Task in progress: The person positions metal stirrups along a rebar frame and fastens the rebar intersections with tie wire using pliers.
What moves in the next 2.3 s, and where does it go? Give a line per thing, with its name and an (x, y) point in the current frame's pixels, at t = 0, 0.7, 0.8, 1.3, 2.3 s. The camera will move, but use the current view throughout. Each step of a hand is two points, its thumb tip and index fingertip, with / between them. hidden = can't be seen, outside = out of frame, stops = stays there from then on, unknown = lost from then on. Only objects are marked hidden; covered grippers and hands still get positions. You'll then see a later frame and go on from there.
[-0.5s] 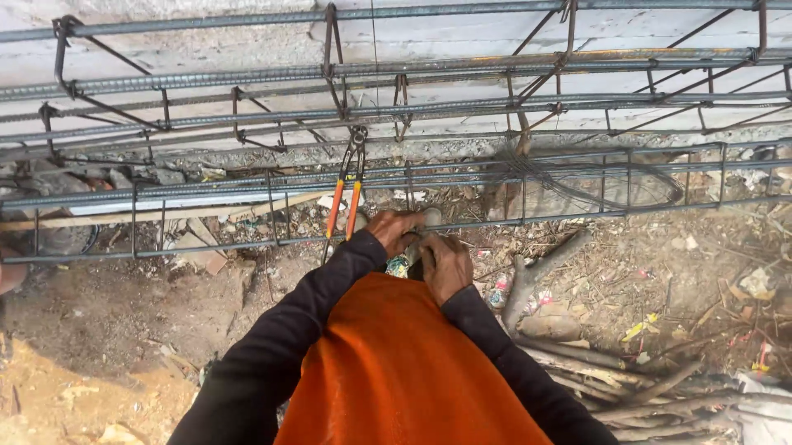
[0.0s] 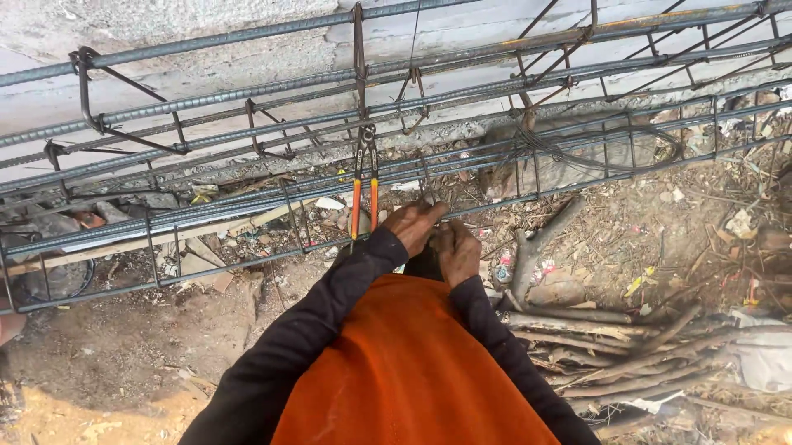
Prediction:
orange-handled pliers: (366, 182) (374, 167) (397, 179) (477, 269) (469, 273)
left hand: (425, 226)/(440, 203) (372, 212)/(366, 170) (388, 235)/(384, 202) (426, 209)/(420, 210) (438, 203)/(434, 211)
right hand: (442, 227)/(440, 233) (382, 197)/(381, 190) (384, 199)/(376, 194) (467, 288)/(489, 245) (458, 276)/(465, 284)

